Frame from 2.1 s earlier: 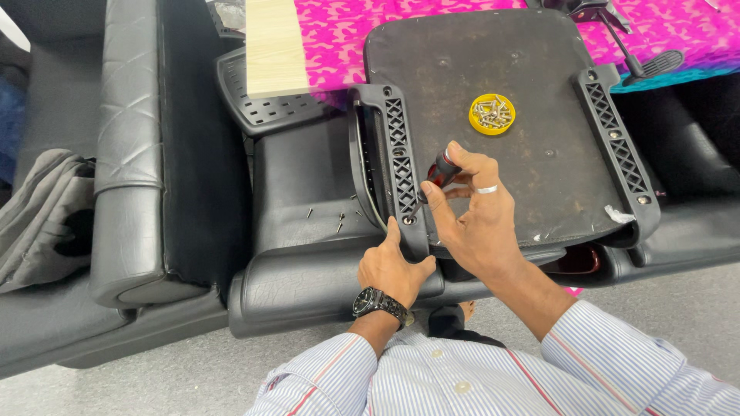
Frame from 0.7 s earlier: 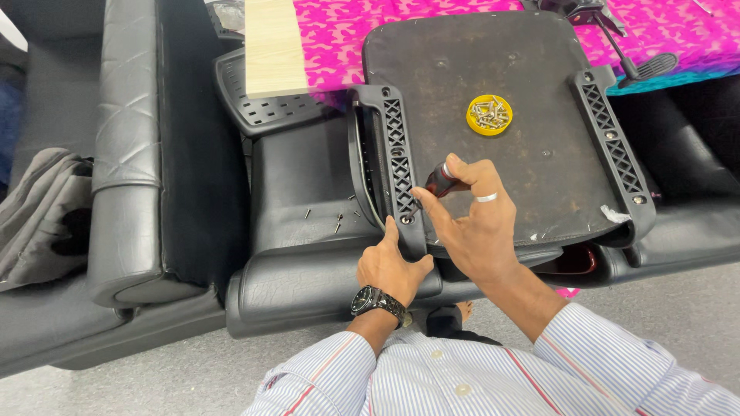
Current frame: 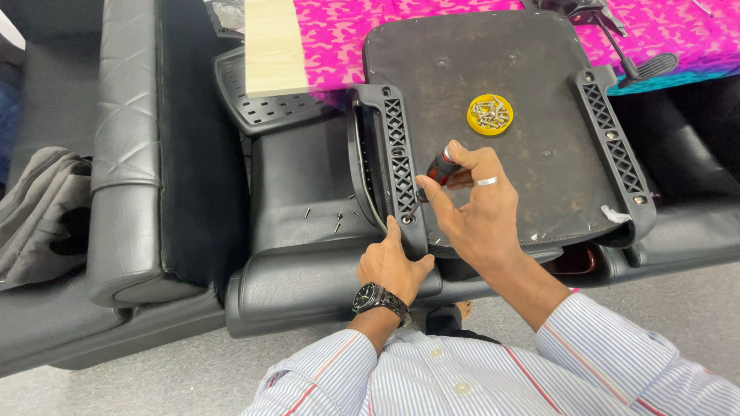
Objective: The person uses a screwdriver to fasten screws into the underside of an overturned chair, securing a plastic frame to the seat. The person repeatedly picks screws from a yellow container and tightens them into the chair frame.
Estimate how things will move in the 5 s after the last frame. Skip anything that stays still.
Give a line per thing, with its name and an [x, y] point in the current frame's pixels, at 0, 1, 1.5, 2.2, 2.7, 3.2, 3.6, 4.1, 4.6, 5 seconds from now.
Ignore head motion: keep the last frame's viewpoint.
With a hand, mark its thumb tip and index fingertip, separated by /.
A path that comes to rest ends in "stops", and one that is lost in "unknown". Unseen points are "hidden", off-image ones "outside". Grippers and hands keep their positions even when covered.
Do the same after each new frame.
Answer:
red and black screwdriver: [436, 176] [433, 181] [429, 184] [431, 182] [434, 178] [435, 180] [437, 175] [438, 171] [442, 165] [440, 160]
left hand: [432, 262]/[388, 218] [432, 262]/[389, 218] [432, 262]/[389, 217] [434, 262]/[389, 217] [433, 263]/[390, 218] [436, 263]/[391, 218] [437, 259]/[397, 224] [438, 252]/[400, 227] [439, 243]/[396, 207] [438, 245]/[400, 213]
right hand: [424, 179]/[451, 149] [420, 189]/[444, 157] [420, 194]/[443, 166] [423, 189]/[443, 161] [426, 190]/[450, 160] [427, 189]/[451, 155] [426, 183]/[452, 150] [425, 176]/[446, 142] [426, 171]/[447, 139] [430, 166]/[450, 133]

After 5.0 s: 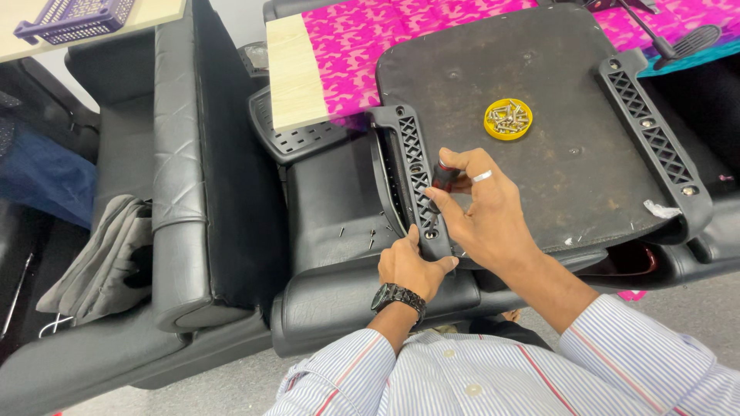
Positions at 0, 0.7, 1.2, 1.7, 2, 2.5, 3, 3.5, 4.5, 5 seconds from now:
red and black screwdriver: [441, 184] [440, 201] [436, 221] [428, 220] [432, 222] [435, 216] [433, 214] [468, 202] [527, 233] [521, 231]
left hand: [456, 264]/[416, 233] [450, 270]/[418, 246] [449, 272]/[420, 251] [451, 268]/[406, 236] [450, 268]/[403, 233] [449, 273]/[411, 241] [447, 272]/[418, 244] [448, 268]/[410, 237] [413, 249]/[388, 243] [387, 247]/[380, 239]
right hand: [432, 190]/[447, 157] [434, 209]/[450, 177] [430, 228]/[443, 201] [421, 225]/[431, 199] [423, 228]/[439, 204] [425, 223]/[442, 194] [420, 218]/[442, 191] [454, 202]/[491, 166] [501, 199]/[487, 193] [482, 203]/[485, 192]

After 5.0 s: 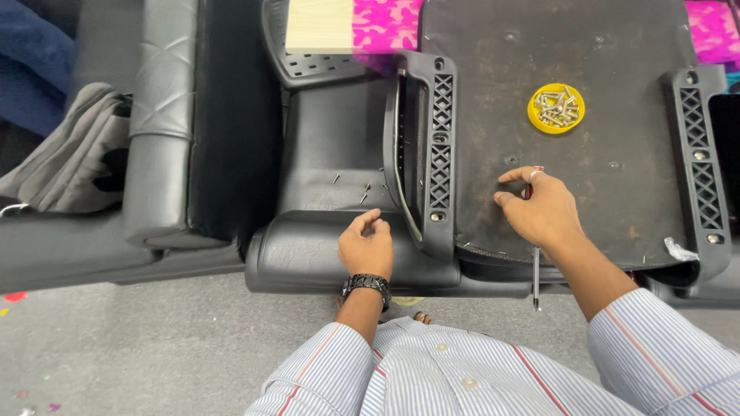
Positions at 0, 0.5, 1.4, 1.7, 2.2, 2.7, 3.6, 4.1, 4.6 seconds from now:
red and black screwdriver: [534, 240] [528, 238] [578, 243] [589, 240] [606, 216] [569, 205] [484, 146] [474, 143] [454, 139]
silver screw: hidden hidden hidden hidden [505, 99] [458, 107] [442, 148] [444, 147] [432, 149]
left hand: [382, 221]/[376, 210] [411, 172]/[415, 166] [520, 120]/[511, 115] [520, 124]/[508, 117] [504, 93]/[501, 85] [461, 107]/[465, 102] [420, 152]/[438, 137] [425, 192]/[402, 159] [428, 196]/[412, 156]
right hand: [500, 198]/[507, 185] [514, 201]/[541, 165] [531, 199]/[536, 204] [540, 196]/[543, 201] [551, 170]/[549, 175] [509, 154]/[506, 155] [446, 153]/[455, 148] [448, 152]/[456, 146] [434, 153]/[444, 145]

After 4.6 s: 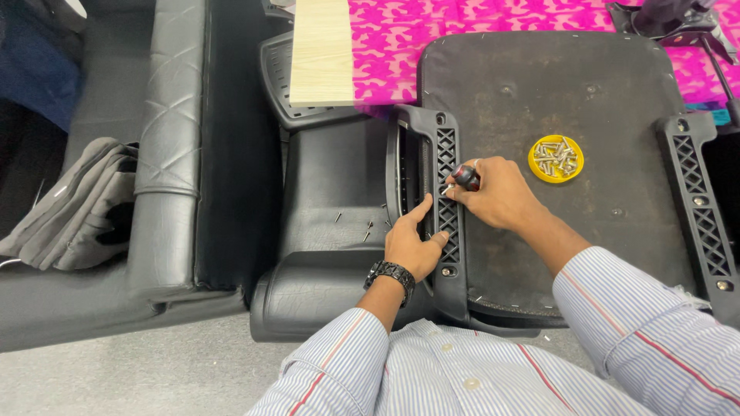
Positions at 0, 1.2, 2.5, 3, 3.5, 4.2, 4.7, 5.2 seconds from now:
red and black screwdriver: [468, 180] [511, 168] [467, 146] [472, 141] [465, 149] [473, 137] [473, 125] [474, 123]
silver screw: [446, 190] [439, 195] [439, 196] [441, 194] [441, 191] [433, 193] [436, 190] [430, 196]
left hand: [445, 237]/[426, 195] [452, 199]/[441, 186] [455, 203]/[440, 186] [452, 201]/[437, 187] [451, 200]/[437, 183] [460, 204]/[403, 192] [417, 140]/[414, 166] [413, 105]/[403, 137]
right hand: [449, 194]/[457, 185] [505, 156]/[534, 94] [456, 155]/[477, 94] [462, 151]/[485, 93] [447, 152]/[473, 106] [459, 134]/[495, 81] [456, 130]/[489, 77] [458, 128]/[493, 73]

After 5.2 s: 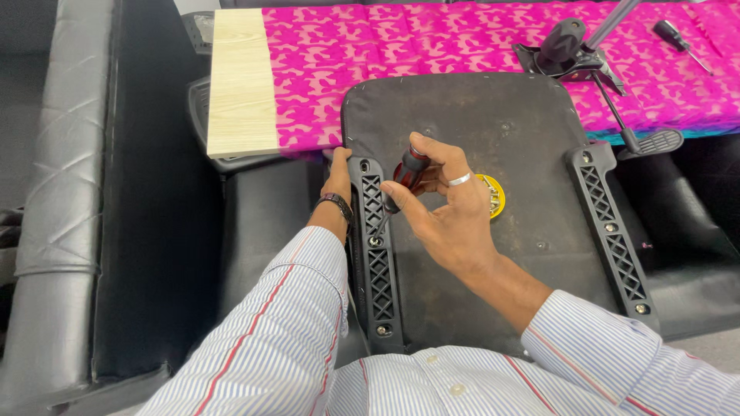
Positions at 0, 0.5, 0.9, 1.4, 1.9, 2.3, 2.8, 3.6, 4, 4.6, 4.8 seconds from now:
red and black screwdriver: [401, 184] [400, 183] [400, 182] [392, 183] [392, 180] [407, 178] [419, 258] [408, 317] [408, 322] [404, 333] [404, 336]
left hand: [351, 148]/[345, 176] [349, 155]/[343, 179] [346, 155]/[338, 177] [342, 157]/[334, 182] [340, 152]/[343, 182] [343, 220]/[352, 234] [405, 349]/[345, 266] [419, 365]/[337, 288] [416, 366]/[339, 286] [415, 368]/[338, 287] [411, 371]/[339, 286]
right hand: [387, 188]/[413, 137] [387, 191]/[411, 139] [385, 187]/[410, 136] [378, 196]/[399, 145] [379, 186]/[403, 133] [400, 175]/[430, 119] [412, 256]/[444, 200] [394, 320]/[428, 276] [396, 325]/[430, 284] [389, 335]/[418, 302] [394, 343]/[418, 309]

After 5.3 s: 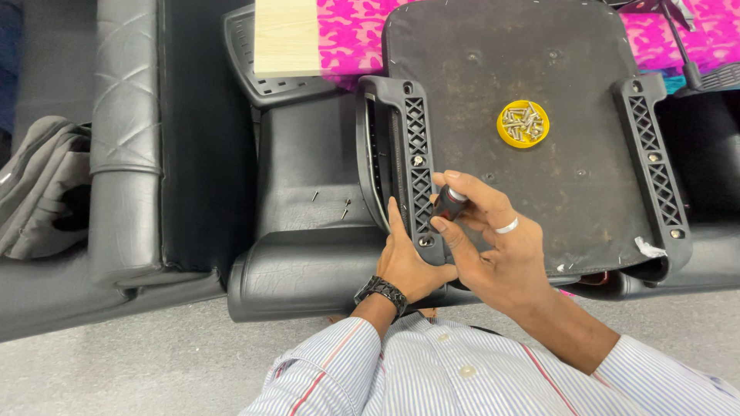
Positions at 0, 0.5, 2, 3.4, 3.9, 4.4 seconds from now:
red and black screwdriver: [445, 210] [447, 201] [458, 200] [449, 196] [462, 200] [465, 201]
left hand: [459, 272]/[386, 196] [457, 281]/[390, 199] [450, 274]/[392, 209] [450, 264]/[397, 217] [452, 264]/[404, 237] [454, 264]/[402, 234]
right hand: [438, 228]/[451, 178] [440, 214]/[465, 162] [448, 210]/[474, 158] [445, 209]/[452, 164] [453, 205]/[469, 160] [453, 208]/[470, 162]

